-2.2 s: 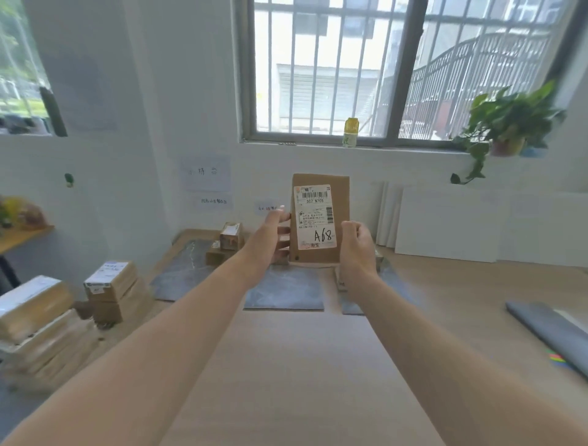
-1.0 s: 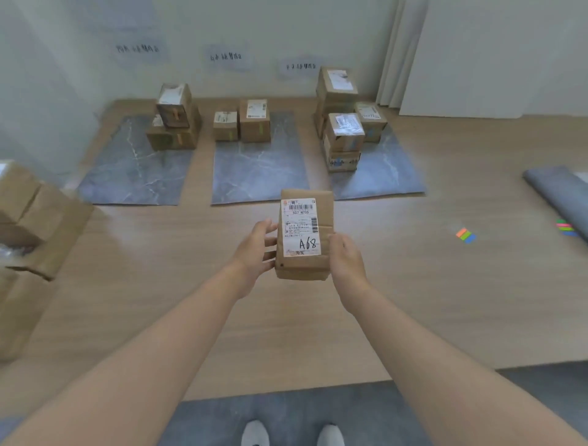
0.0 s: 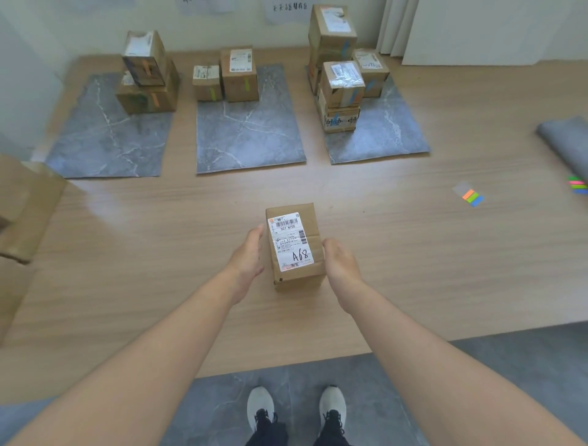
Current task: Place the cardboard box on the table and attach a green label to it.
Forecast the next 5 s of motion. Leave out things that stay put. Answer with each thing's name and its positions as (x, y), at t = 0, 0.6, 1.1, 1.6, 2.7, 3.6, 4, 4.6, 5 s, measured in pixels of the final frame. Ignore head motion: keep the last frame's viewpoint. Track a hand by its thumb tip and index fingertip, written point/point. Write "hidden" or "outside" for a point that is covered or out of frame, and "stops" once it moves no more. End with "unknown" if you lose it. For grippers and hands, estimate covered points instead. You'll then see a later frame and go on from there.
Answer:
cardboard box marked A68: (295, 245) (285, 236) stops
pad of orange, green and blue sticky tabs: (471, 197) (471, 197) (471, 197) (471, 197) (465, 200) (458, 205) (457, 206) (474, 194) (477, 185)
left hand: (262, 227)/(266, 230) (369, 182)/(365, 186) (470, 171)/(463, 187) (480, 168)/(479, 183) (473, 164)/(473, 181) (470, 166)/(471, 184) (474, 166)/(471, 189) (485, 172)/(484, 178) (496, 170)/(488, 173)
right hand: (328, 243)/(318, 257) (425, 211)/(419, 221) (509, 208)/(493, 215) (496, 202)/(491, 198) (467, 198)/(478, 194) (472, 196)/(473, 197) (476, 193)/(475, 195) (497, 174)/(498, 173) (495, 176)/(494, 174)

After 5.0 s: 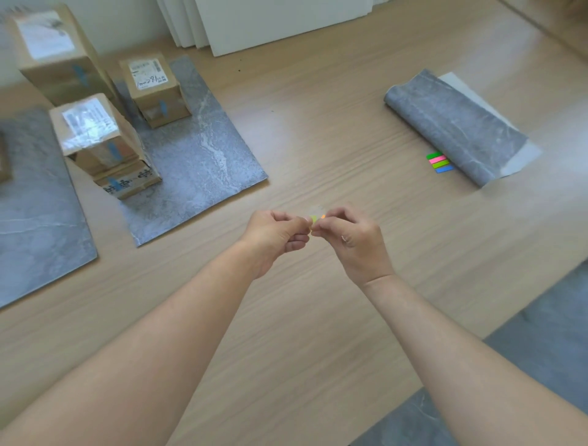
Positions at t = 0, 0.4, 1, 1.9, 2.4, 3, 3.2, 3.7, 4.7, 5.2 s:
cardboard box marked A68: (73, 401) (73, 401) (73, 401) (73, 401) (73, 401) (73, 401) (73, 401) (82, 412) outside hidden
green sticky label: (313, 220) hidden hidden hidden outside hidden hidden hidden hidden hidden
left hand: (313, 222)/(307, 227) (264, 265)/(263, 265) outside outside outside outside outside outside unknown
right hand: (316, 230)/(316, 226) (295, 253)/(291, 243) outside outside outside outside outside outside unknown

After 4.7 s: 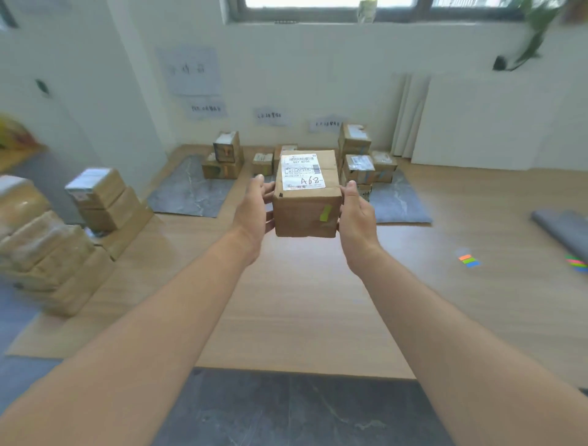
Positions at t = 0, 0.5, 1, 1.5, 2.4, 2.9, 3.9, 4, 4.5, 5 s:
cardboard box marked A68: (307, 191) (321, 131) (314, 134) (261, 148) (259, 170) (259, 180) stops
left hand: (259, 177)/(283, 182) (258, 82)/(300, 110) (260, 88)/(291, 115) (217, 115)/(237, 130) (237, 161)/(246, 166) (241, 175)/(248, 176) (185, 147)/(194, 154) (162, 149)/(174, 156) (15, 139)/(54, 150) outside
right hand: (350, 184)/(323, 190) (388, 96)/(348, 122) (371, 101)/(341, 125) (293, 131)/(273, 141) (277, 163)/(266, 170) (275, 176)/(269, 182) (238, 142)/(231, 152) (219, 144)/(211, 154) (107, 140)/(102, 153) (50, 148)/(42, 163)

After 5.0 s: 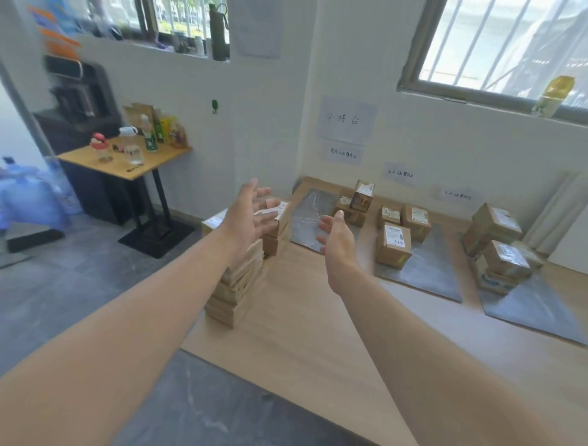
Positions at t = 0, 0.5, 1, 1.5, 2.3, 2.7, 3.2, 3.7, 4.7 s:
small cardboard box with white shipping label: (217, 223) (217, 223) (237, 228) (253, 201) (360, 228) (436, 279) (438, 304) (431, 327) (418, 332)
left hand: (256, 182)/(274, 192) (192, 164)/(213, 177) (210, 188)/(224, 206) (213, 158)/(230, 178) (329, 188)/(345, 216) (422, 249)/(439, 266) (427, 276)/(438, 296) (423, 302)/(428, 317) (429, 267)/(423, 275)
right hand: (339, 214)/(318, 219) (270, 199)/(256, 205) (251, 216)/(238, 222) (269, 185)/(255, 193) (394, 229)/(374, 231) (493, 291)/(464, 283) (484, 308)/(462, 301) (462, 331)/(449, 329) (493, 304)/(484, 302)

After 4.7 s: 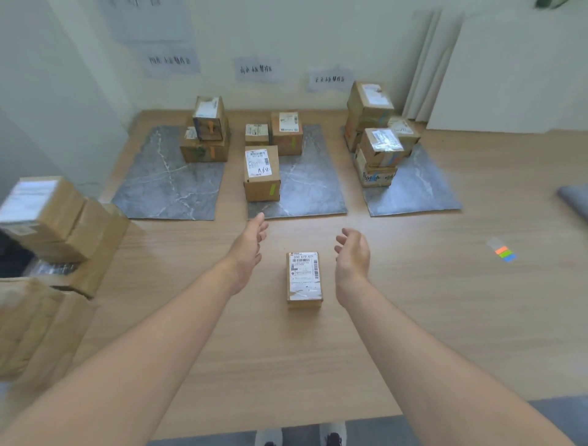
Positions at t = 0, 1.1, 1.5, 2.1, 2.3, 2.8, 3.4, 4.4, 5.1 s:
green sticky label: hidden hidden hidden hidden hidden hidden (513, 251) (545, 247) (536, 208)
left hand: (262, 214)/(268, 222) (349, 146)/(339, 159) (540, 209)/(504, 217) (548, 201)/(535, 216) (535, 210)/(529, 225) (508, 219)/(509, 235) (495, 219)/(496, 236) (521, 219)/(508, 244) (527, 210)/(524, 216)
right hand: (346, 232)/(337, 233) (487, 189)/(442, 190) outside outside/(577, 258) (575, 257)/(556, 260) (520, 260)/(513, 252) (499, 258)/(507, 253) (548, 256)/(543, 250) (541, 216)/(543, 213)

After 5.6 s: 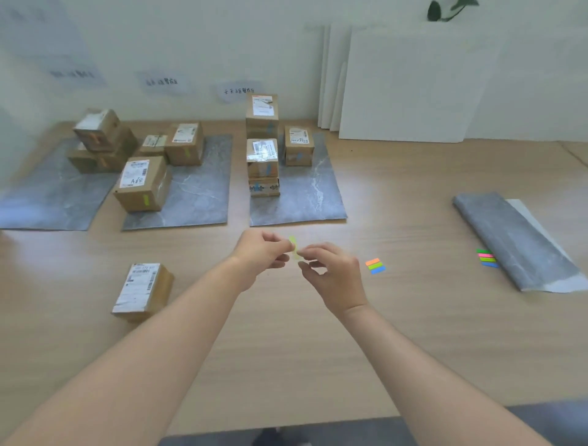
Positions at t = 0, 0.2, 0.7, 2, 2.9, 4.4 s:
small cardboard box with white shipping label: (142, 291) (142, 291) (142, 291) (142, 291) (133, 259) (100, 145)
green sticky label: (293, 243) (244, 277) (126, 317) hidden (225, 190) (225, 190)
left hand: (295, 248)/(290, 250) (244, 281)/(240, 283) (124, 326)/(120, 326) (130, 324)/(129, 329) (55, 259)/(89, 263) (20, 125)/(43, 132)
right hand: (308, 262)/(302, 254) (284, 286)/(273, 280) (185, 302)/(173, 289) (144, 316)/(142, 310) (116, 260)/(111, 258) (83, 131)/(89, 139)

